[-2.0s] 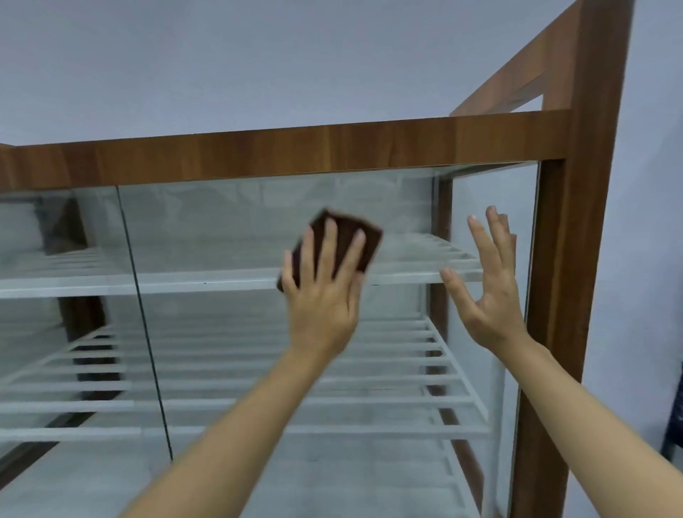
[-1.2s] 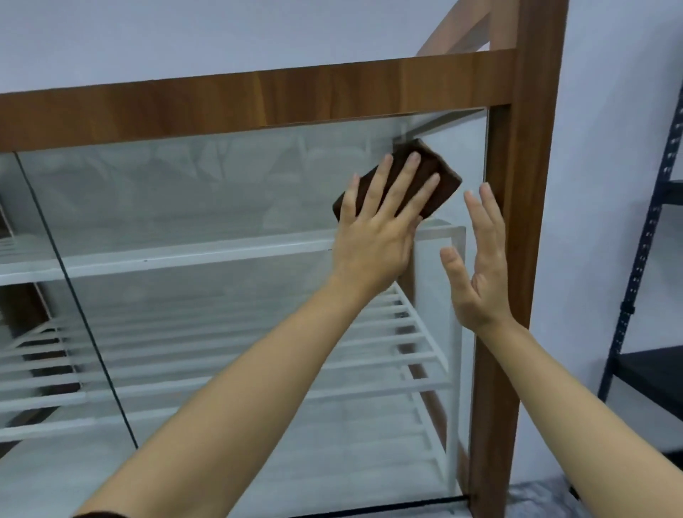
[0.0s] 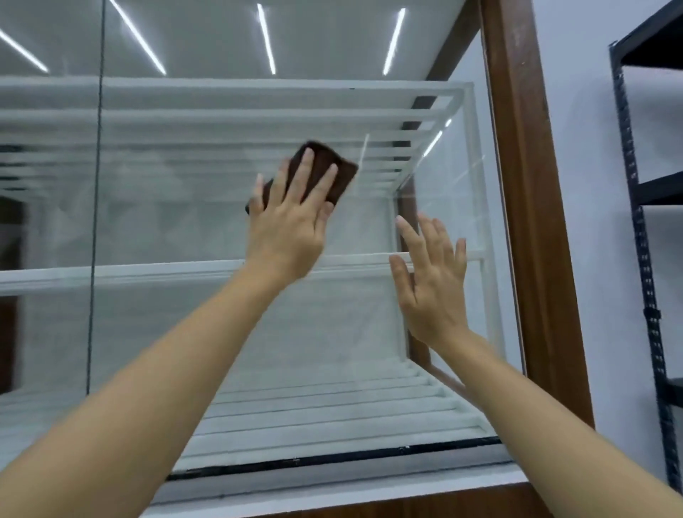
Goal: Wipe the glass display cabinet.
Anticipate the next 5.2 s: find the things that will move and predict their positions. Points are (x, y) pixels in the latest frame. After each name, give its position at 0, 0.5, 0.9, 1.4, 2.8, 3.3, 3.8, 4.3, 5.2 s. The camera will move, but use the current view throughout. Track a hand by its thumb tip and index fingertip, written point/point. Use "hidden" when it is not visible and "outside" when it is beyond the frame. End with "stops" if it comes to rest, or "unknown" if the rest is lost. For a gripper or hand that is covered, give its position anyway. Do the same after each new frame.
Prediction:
brown cleaning cloth: (309, 177) (317, 316) (232, 262) (183, 182) (401, 346) (304, 83) (331, 55) (408, 100) (531, 10)
left hand: (327, 206)/(332, 170) (313, 350)/(334, 312) (250, 295)/(248, 252) (207, 205)/(197, 165) (392, 384)/(413, 341) (317, 107)/(313, 72) (337, 74)/(340, 43) (405, 115)/(408, 94) (541, 20)/(522, 4)
right hand: (397, 254)/(400, 219) (371, 303)/(373, 264) (346, 322)/(347, 281) (326, 331)/(330, 289) (454, 395)/(459, 347) (399, 160)/(415, 128) (402, 172)/(415, 138) (507, 90)/(513, 67) (513, 89)/(503, 77)

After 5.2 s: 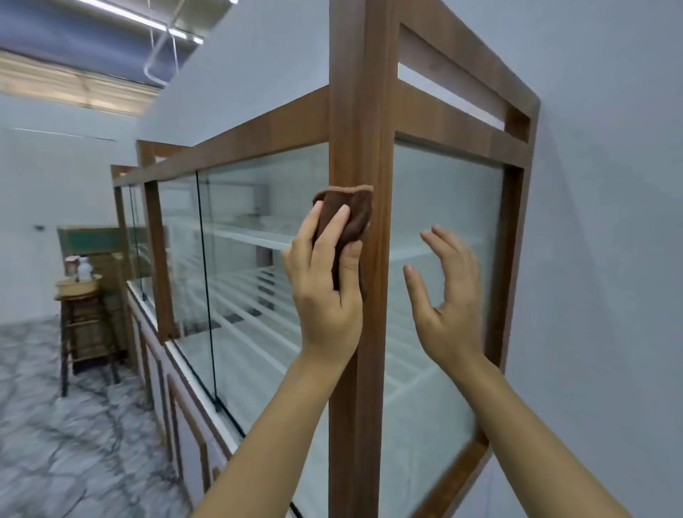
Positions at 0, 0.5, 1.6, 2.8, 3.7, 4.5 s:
brown cleaning cloth: (344, 222) (407, 212) (436, 287) (480, 218) (492, 206) (457, 215)
left hand: (345, 243)/(336, 213) (419, 220)/(414, 197) (444, 302)/(443, 270) (484, 238)/(492, 210) (497, 222)/(500, 196) (459, 236)/(462, 205)
right hand: (408, 267)/(420, 233) (438, 238)/(443, 203) (487, 232)/(488, 204) (509, 228)/(515, 203) (513, 255)/(510, 234) (489, 237)/(491, 212)

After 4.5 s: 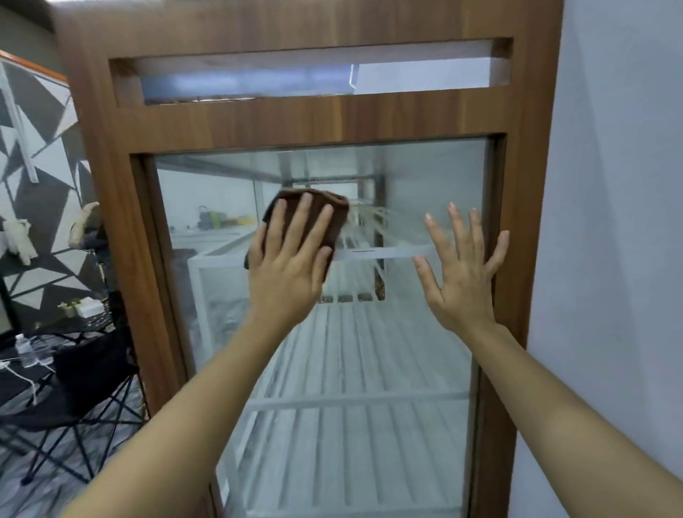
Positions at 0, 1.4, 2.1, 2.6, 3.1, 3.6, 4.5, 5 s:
brown cleaning cloth: (305, 221) (371, 275) (301, 400) (249, 447) (293, 471) (315, 399) (373, 440) (417, 483)
left hand: (320, 247)/(318, 208) (391, 290)/(389, 255) (325, 417)/(325, 383) (269, 450)/(256, 417) (293, 493)/(313, 466) (327, 420)/(335, 395) (373, 458)/(393, 436) (410, 499)/(431, 480)
right hand: (422, 250)/(433, 211) (443, 353)/(446, 321) (354, 374)/(357, 340) (330, 377)/(337, 344) (371, 458)/(378, 425) (391, 488)/(406, 450) (448, 483)/(451, 444) (475, 495)/(478, 460)

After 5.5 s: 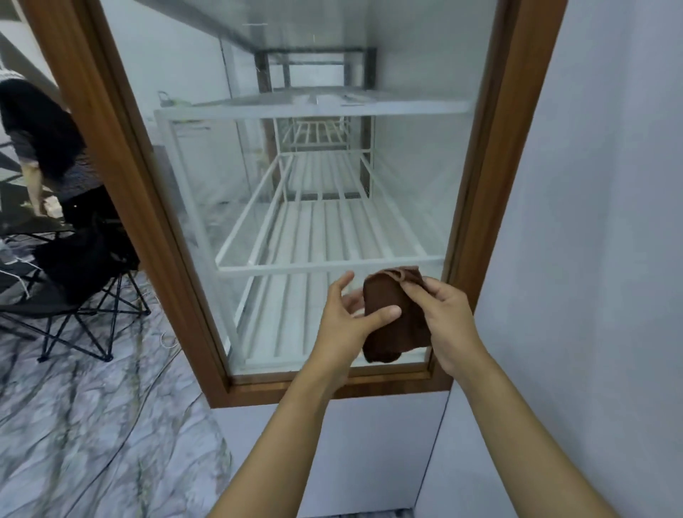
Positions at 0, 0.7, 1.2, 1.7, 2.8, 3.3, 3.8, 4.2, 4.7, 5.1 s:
brown cleaning cloth: (395, 316) (372, 305) (355, 270) (312, 117) (277, 7) (164, 62) (165, 55) (251, 329) (274, 237) (297, 135)
left hand: (396, 313)/(363, 276) (355, 290)/(337, 258) (344, 266)/(336, 254) (295, 104)/(280, 100) (295, 31)/outside (192, 79)/(153, 44) (203, 74)/(168, 29) (273, 330)/(250, 308) (296, 251)/(286, 223) (325, 155)/(311, 113)
right hand: (404, 280)/(394, 276) (388, 280)/(394, 249) (366, 257)/(372, 255) (333, 108)/(350, 94) (401, 27)/outside (278, 50)/outside (292, 133)/(301, 84) (328, 247)/(339, 212) (369, 225)/(385, 188) (398, 238)/(413, 203)

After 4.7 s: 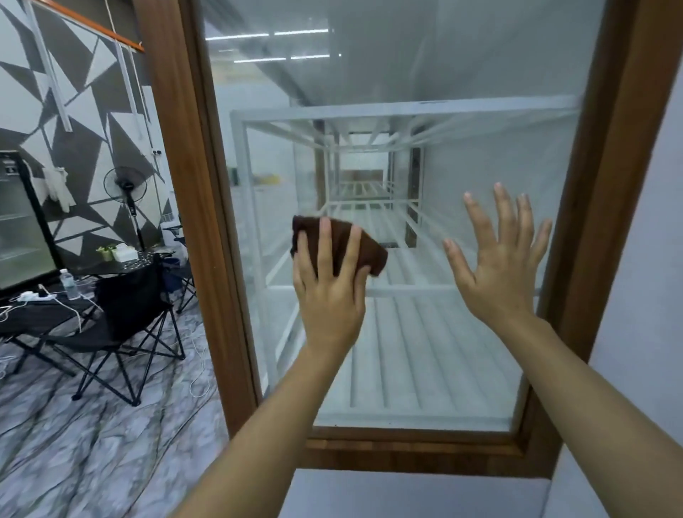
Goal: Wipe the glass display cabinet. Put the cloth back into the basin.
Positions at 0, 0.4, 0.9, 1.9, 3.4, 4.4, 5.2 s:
brown cleaning cloth: (338, 248) (377, 129) (430, 288) (449, 377) (110, 326) (223, 217) (274, 198)
left hand: (362, 266)/(353, 232) (407, 151)/(395, 105) (442, 309)/(456, 275) (434, 365)/(442, 378) (103, 296)/(117, 311) (222, 207)/(225, 211) (272, 191)/(274, 195)
right hand: (452, 236)/(472, 193) (488, 254)/(509, 211) (531, 269)/(561, 221) (466, 388)/(477, 350) (132, 295)/(125, 310) (229, 207)/(229, 211) (278, 193)/(278, 195)

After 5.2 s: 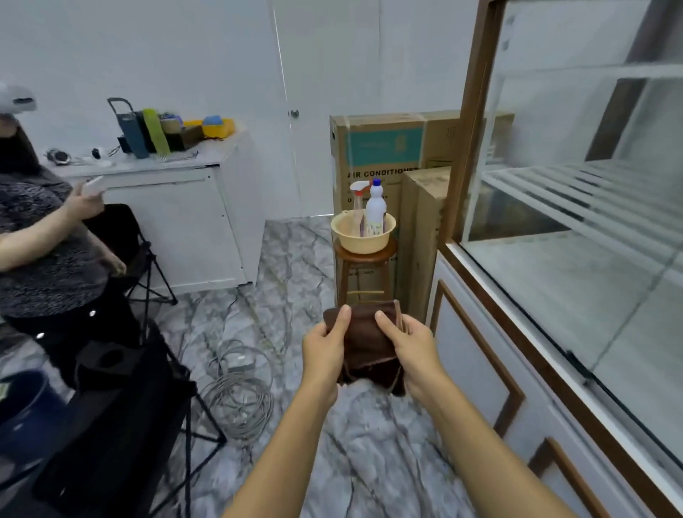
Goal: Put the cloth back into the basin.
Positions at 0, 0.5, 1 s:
brown cleaning cloth: (366, 344) (353, 244) (361, 231)
left hand: (348, 308)/(357, 318) (346, 222)/(348, 227) (354, 225)/(354, 224)
right hand: (376, 313)/(372, 315) (362, 232)/(363, 232) (367, 226)/(372, 225)

